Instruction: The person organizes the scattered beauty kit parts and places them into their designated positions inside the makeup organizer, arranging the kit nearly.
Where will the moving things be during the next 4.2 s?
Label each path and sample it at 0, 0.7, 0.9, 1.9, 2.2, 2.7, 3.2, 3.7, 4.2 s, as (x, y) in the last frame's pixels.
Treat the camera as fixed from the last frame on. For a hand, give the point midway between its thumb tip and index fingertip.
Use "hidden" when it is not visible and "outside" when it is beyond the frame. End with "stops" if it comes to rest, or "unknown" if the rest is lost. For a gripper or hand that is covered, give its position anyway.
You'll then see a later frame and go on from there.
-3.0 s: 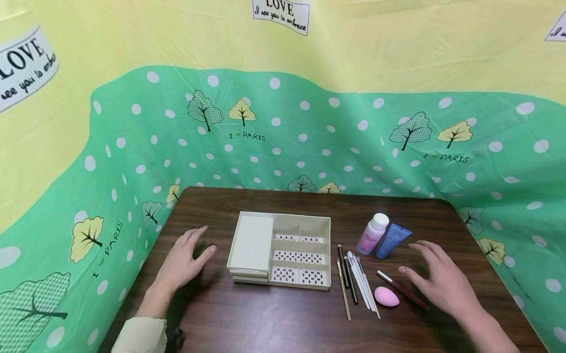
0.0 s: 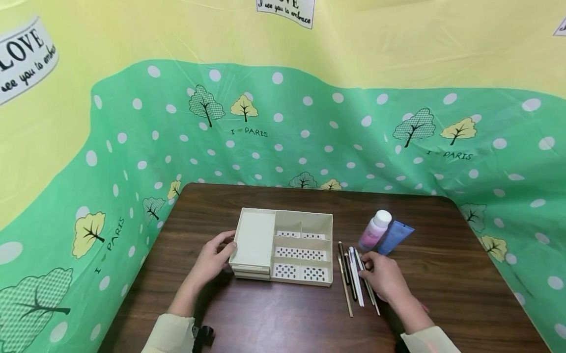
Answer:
white makeup brush with dark bristles: (369, 282) (369, 280) (368, 277) (353, 258) (336, 249) (304, 238) (281, 233) (269, 234) (267, 237)
right hand: (372, 268) (371, 265) (371, 261) (356, 240) (341, 230) (310, 220) (288, 215) (279, 216) (274, 220)

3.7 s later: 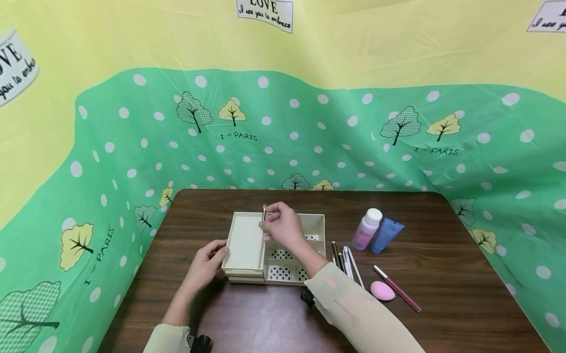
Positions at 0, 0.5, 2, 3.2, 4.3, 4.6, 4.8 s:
right hand: (270, 219) (266, 223) (278, 226) (342, 236) (365, 260) stops

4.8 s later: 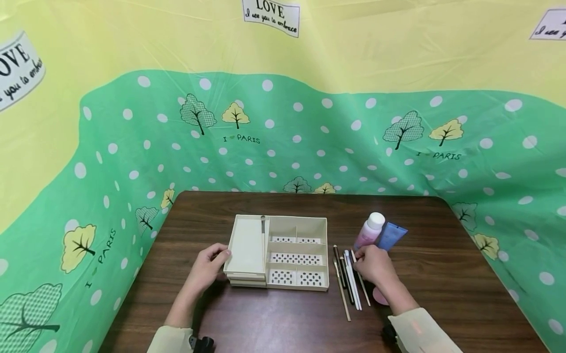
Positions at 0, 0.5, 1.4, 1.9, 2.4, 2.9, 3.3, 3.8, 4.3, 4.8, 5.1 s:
thin white makeup brush with small tip: (361, 278) (358, 270) (318, 247) (288, 240) (263, 236) (251, 244) (247, 243) stops
right hand: (366, 264) (365, 256) (324, 229) (294, 223) (272, 219) (264, 227) (262, 231) (264, 227) (278, 226) (297, 233) (315, 235)

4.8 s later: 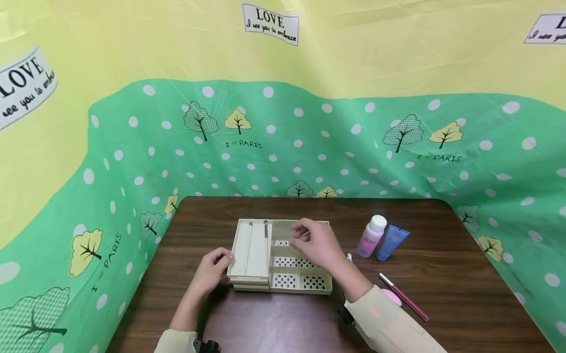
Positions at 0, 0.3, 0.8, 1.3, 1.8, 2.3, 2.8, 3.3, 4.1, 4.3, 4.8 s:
white makeup brush with white head: (356, 278) (356, 278) (356, 278) (356, 278) (360, 286) (360, 286) (357, 279) (347, 266) (298, 251) (283, 245) (265, 236)
right hand: (299, 236) (318, 238) (345, 244) (357, 258) (366, 266) (365, 267) (362, 260) (351, 243) (304, 226) (289, 222) (275, 217)

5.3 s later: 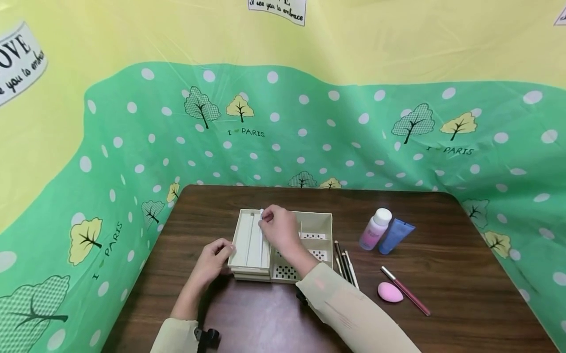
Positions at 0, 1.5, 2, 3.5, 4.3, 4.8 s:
slim white makeup brush with dark tip: hidden hidden hidden (356, 279) (360, 276) (355, 267)
right hand: (270, 221) (288, 230) (315, 237) (359, 258) (363, 256) (360, 243)

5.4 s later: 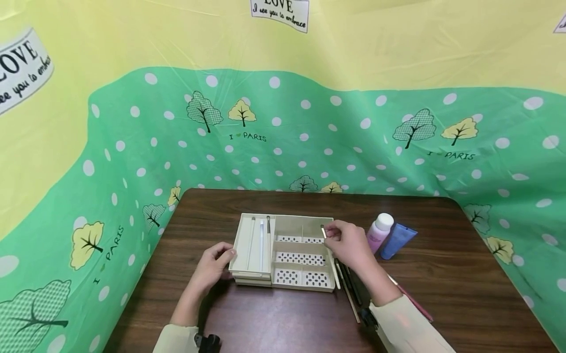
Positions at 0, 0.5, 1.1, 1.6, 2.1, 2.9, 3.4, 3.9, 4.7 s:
slim white makeup brush with dark tip: (331, 257) (298, 246) (272, 235) (267, 238) (266, 242) stops
right hand: (335, 235) (304, 223) (282, 214) (276, 218) (274, 225) (272, 227) (290, 233) (320, 234) (355, 256)

